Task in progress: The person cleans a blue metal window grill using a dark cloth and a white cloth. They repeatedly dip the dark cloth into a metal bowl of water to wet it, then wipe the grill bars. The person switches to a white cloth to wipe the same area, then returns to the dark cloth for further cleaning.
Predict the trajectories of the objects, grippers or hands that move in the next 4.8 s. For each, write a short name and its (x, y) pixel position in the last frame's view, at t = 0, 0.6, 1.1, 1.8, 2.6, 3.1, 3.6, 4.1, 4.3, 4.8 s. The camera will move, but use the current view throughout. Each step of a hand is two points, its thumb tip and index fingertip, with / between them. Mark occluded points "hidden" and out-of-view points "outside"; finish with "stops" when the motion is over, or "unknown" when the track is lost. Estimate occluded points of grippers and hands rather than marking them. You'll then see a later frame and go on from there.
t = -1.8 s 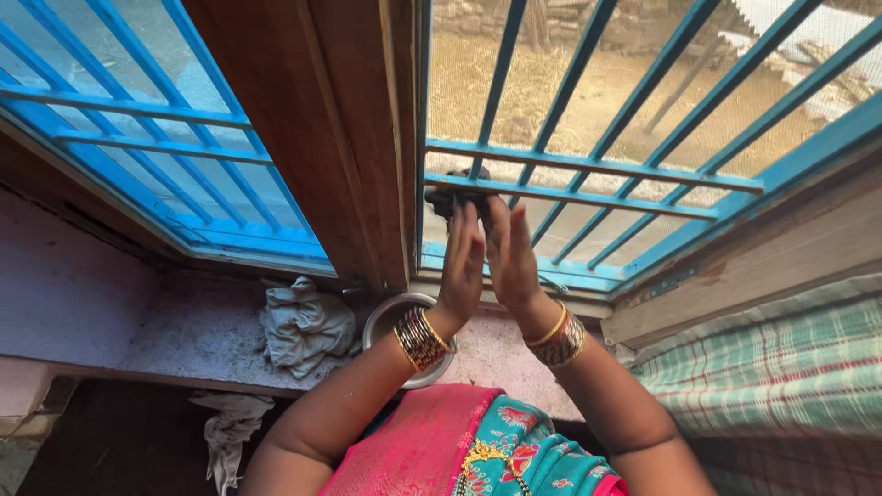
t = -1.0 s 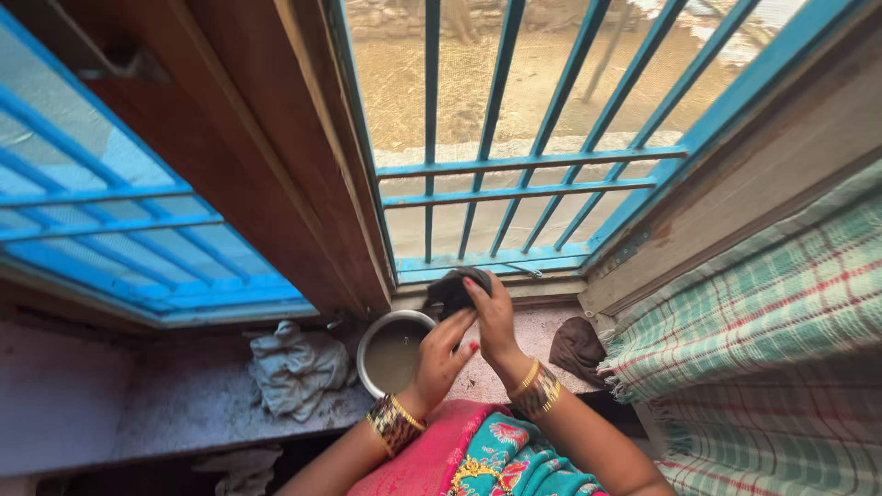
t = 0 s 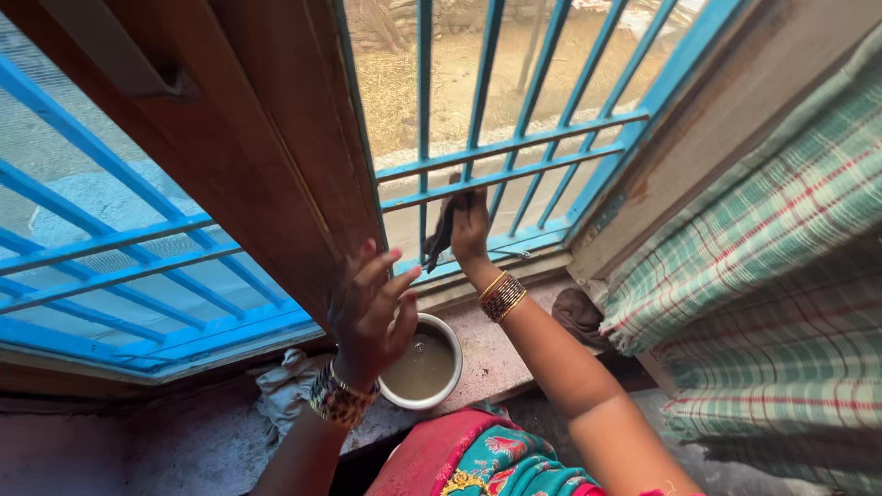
black wet cloth: (444, 227) (466, 215) (457, 215) (462, 199) (461, 206) (460, 209) (454, 237) (455, 213) (459, 214) (455, 227)
left hand: (408, 289)/(415, 268) (459, 242)/(445, 186) (450, 203)/(423, 146) (446, 206)/(417, 148) (448, 209)/(421, 150) stops
right hand: (460, 195)/(459, 178) (460, 207)/(455, 197) (452, 215)/(451, 214) (452, 207)/(463, 195) (457, 227)/(461, 206) (466, 202)/(466, 186) (454, 236)/(451, 215) (463, 193)/(458, 174) (456, 211)/(462, 197) (460, 204)/(462, 196)

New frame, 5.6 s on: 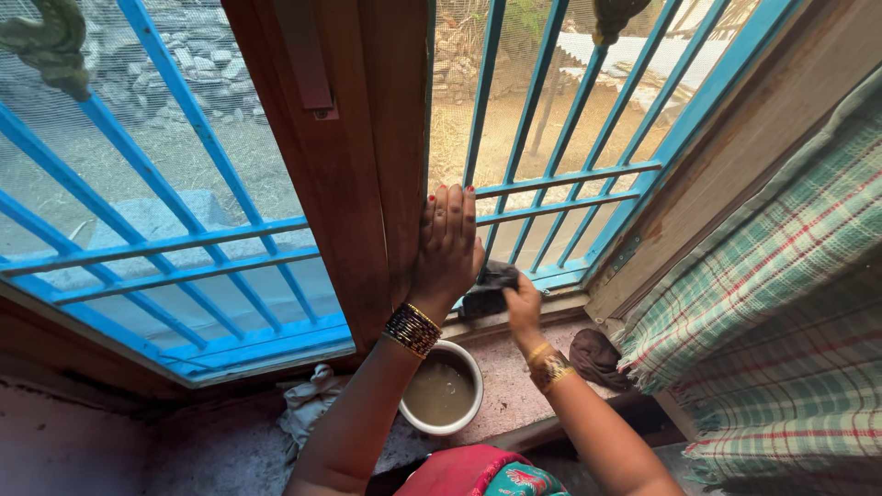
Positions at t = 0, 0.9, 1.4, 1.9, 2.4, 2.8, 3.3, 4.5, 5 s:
black wet cloth: (488, 288) (499, 254) (498, 245) (506, 238) (505, 233) (495, 263) (502, 231) (496, 265) (498, 251)
left hand: (477, 238)/(465, 188) (473, 233)/(461, 186) (472, 228)/(462, 186) stops
right hand: (503, 284)/(498, 271) (516, 219)/(517, 208) (516, 224)/(517, 214) (533, 220)/(523, 206) (521, 221)/(524, 205) (506, 254)/(509, 241) (517, 207)/(518, 205) (500, 261)/(510, 263) (510, 233)/(518, 233)

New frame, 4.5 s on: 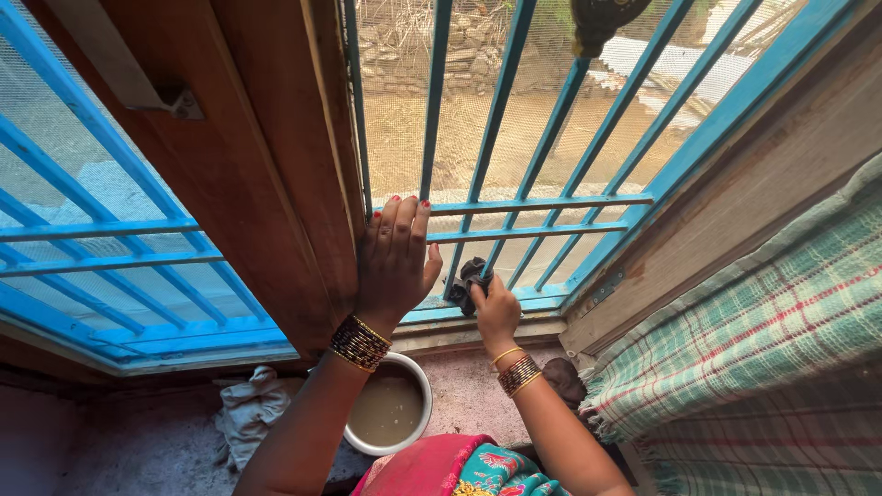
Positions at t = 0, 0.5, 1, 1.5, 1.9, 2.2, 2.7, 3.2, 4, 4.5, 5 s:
black wet cloth: (469, 285) (470, 273) (479, 253) (466, 283) (473, 263) (475, 272) (465, 282) (472, 284) (521, 268) (501, 277) (511, 264)
right hand: (473, 282)/(484, 285) (484, 255)/(494, 255) (492, 239)/(499, 247) (475, 271)/(484, 272) (482, 242)/(494, 240) (483, 249)/(492, 243) (471, 268)/(481, 275) (482, 288)/(484, 271) (537, 252)/(551, 227) (519, 253)/(525, 245) (529, 237)/(532, 231)

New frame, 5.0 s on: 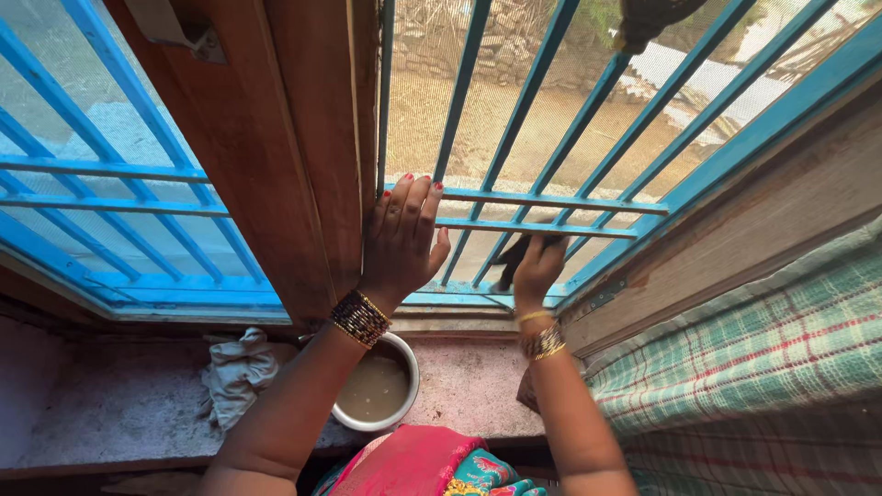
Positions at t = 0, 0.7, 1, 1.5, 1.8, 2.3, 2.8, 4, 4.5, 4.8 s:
black wet cloth: (517, 256) (506, 270) (512, 268) (526, 245) (523, 248) (510, 261) (527, 245) (507, 277) (574, 271) (566, 266)
right hand: (538, 231)/(543, 225) (509, 261)/(528, 254) (505, 269)/(530, 261) (536, 214)/(539, 217) (530, 208)/(539, 218) (516, 237)/(519, 243) (544, 233)/(549, 221) (509, 276)/(523, 274) (587, 271)/(599, 255) (598, 249)/(608, 239)

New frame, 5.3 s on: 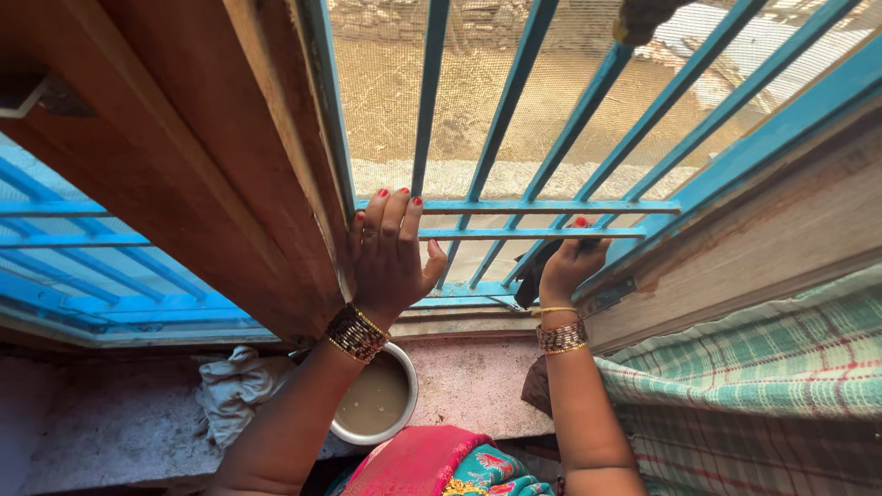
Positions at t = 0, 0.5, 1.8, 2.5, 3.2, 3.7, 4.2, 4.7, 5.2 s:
black wet cloth: (540, 267) (537, 280) (524, 287) (555, 287) (540, 285) (542, 278) (550, 275) (560, 270) (552, 282)
right hand: (577, 227)/(585, 223) (573, 238)/(599, 231) (536, 275)/(559, 264) (588, 265)/(596, 248) (546, 265)/(561, 257) (544, 268)/(556, 262) (558, 251)/(579, 242) (576, 237)/(591, 221) (558, 260)/(569, 246)

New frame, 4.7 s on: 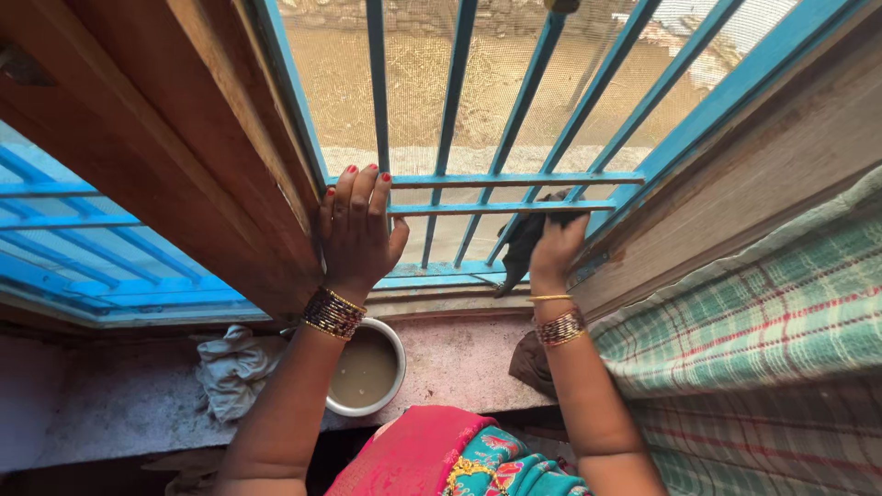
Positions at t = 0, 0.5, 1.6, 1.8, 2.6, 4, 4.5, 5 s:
black wet cloth: (528, 242) (523, 255) (504, 281) (438, 312) (321, 387) (310, 408) stops
off-white crumpled cloth: (236, 371) (236, 371) (236, 371) (246, 363) (281, 389) (461, 320) (436, 337) (493, 348)
left hand: (394, 213)/(382, 177) (393, 216)/(384, 179) (333, 325)/(339, 308) (256, 358)/(233, 342) (220, 402)/(232, 376) (425, 396)/(430, 327) (410, 311)/(425, 302) (457, 383)/(473, 329)
right hand: (553, 214)/(568, 198) (537, 237)/(548, 224) (532, 279)/(542, 270) (488, 306)/(482, 286) (367, 400)/(353, 367) (507, 357)/(496, 304) (493, 385)/(482, 368) (511, 352)/(516, 306)

